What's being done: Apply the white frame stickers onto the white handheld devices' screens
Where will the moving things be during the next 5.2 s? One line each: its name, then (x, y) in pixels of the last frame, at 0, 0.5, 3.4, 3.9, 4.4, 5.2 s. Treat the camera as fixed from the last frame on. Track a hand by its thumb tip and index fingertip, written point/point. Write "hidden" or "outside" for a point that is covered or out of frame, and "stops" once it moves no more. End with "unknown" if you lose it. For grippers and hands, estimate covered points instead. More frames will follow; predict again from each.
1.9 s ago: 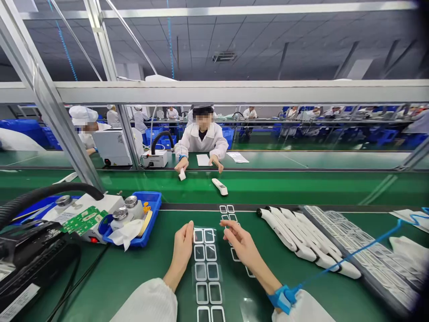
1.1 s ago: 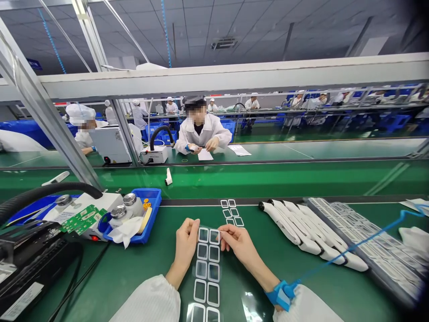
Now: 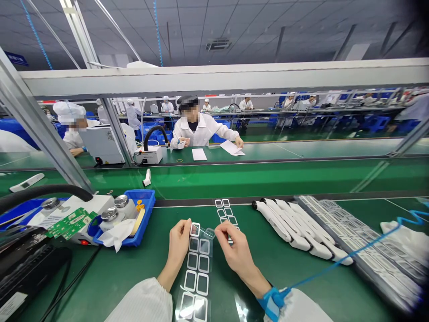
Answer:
clear sheet of white frame stickers: (197, 271) (203, 271) (187, 275) stops
white frame sticker: (195, 230) (206, 230) hidden hidden outside outside
left hand: (192, 219)/(193, 232) (202, 226)/(205, 228) unknown
right hand: (218, 227)/(216, 235) (214, 232)/(215, 211) unknown

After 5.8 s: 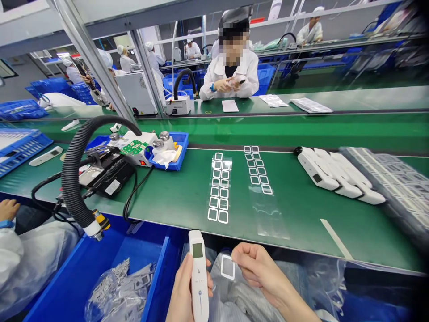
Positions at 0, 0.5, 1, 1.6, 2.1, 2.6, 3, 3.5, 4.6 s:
white handheld thermometer: (199, 276) (210, 281) (209, 280) (218, 274) (206, 214) (203, 162) (197, 160) (198, 160) (219, 151)
white frame sticker: (228, 267) (215, 256) (211, 256) (219, 256) (209, 198) (204, 152) (196, 150) (197, 150) hidden
left hand: (191, 251)/(209, 262) (200, 254)/(222, 269) (200, 253)/(222, 270) (224, 263)/(228, 265) (222, 207)/(216, 206) (213, 158)/(207, 158) (206, 154)/(201, 155) (206, 154)/(202, 156) unknown
right hand: (231, 254)/(237, 261) (220, 242)/(225, 255) (217, 247)/(214, 255) (221, 241)/(212, 239) (246, 207)/(240, 202) (228, 162)/(227, 154) (233, 156)/(232, 151) (275, 159)/(274, 156) (235, 157)/(234, 150)

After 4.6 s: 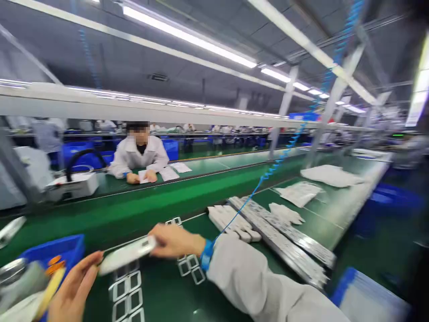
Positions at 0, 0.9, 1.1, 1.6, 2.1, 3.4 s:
clear sheet of white frame stickers: (127, 293) (127, 306) (127, 305) (131, 315) (128, 309) outside
white handheld thermometer: (127, 255) (155, 205) (155, 205) hidden hidden hidden
small clear film square: hidden hidden hidden (125, 229) (132, 224) (147, 224)
right hand: (152, 252)/(149, 241) (123, 244)/(124, 249) (125, 243)/(127, 250) (135, 245)/(128, 238) (133, 249)/(137, 227) (147, 253)/(149, 227)

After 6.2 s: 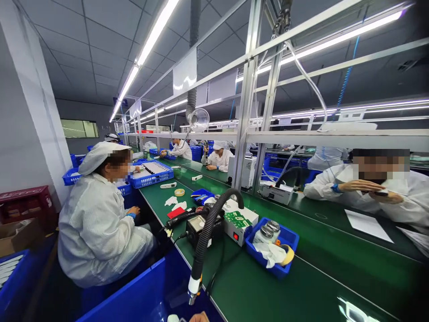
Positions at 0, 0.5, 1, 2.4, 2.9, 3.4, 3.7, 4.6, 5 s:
clear sheet of white frame stickers: (359, 314) (359, 314) (359, 314) (359, 314) (359, 314) (359, 314) (359, 314) outside outside
white handheld thermometer: hidden outside outside hidden outside outside (320, 313) (320, 288) (322, 292)

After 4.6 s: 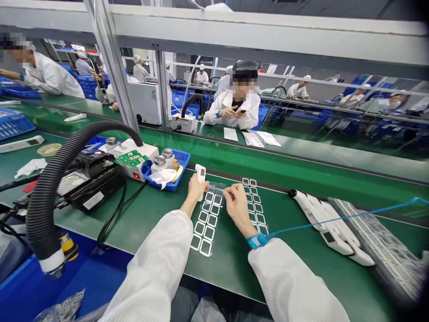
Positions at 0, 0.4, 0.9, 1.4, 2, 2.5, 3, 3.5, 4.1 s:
white handheld thermometer: (200, 182) (200, 184) (187, 267) outside outside outside outside outside (242, 186)
white frame sticker: (219, 190) (238, 276) outside outside outside outside outside outside (251, 189)
left hand: (207, 177)/(205, 178) (208, 183)/(204, 181) (182, 240)/(197, 236) (195, 312)/outside (210, 314)/outside (212, 316)/outside outside outside (209, 184)/(206, 188)
right hand: (226, 190)/(225, 194) (246, 265)/(251, 279) outside (248, 318)/outside (248, 309)/outside (233, 312)/outside (240, 314)/(228, 300) (237, 312)/(229, 310) (249, 196)/(251, 195)

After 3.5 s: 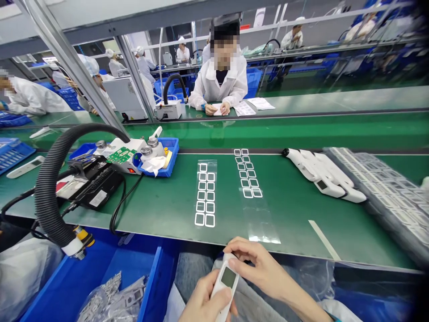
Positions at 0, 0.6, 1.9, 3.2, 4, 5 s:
white handheld thermometer: (223, 293) (230, 157) hidden hidden hidden hidden
white handheld thermometer: hidden hidden hidden (236, 192) (97, 291) (121, 296)
white frame sticker: (229, 277) (239, 158) hidden hidden hidden hidden
white frame sticker: (203, 167) (203, 167) (203, 168) hidden (95, 267) (134, 264)
left hand: (234, 283)/(235, 287) (198, 163)/(197, 167) (201, 161)/(202, 167) (209, 182)/(222, 187) (75, 287)/(107, 271) (105, 280)/(129, 269)
right hand: (229, 258)/(224, 258) (238, 164)/(241, 163) (207, 159)/(207, 165) (235, 169)/(244, 150) (91, 259)/(105, 263) (137, 254)/(145, 260)

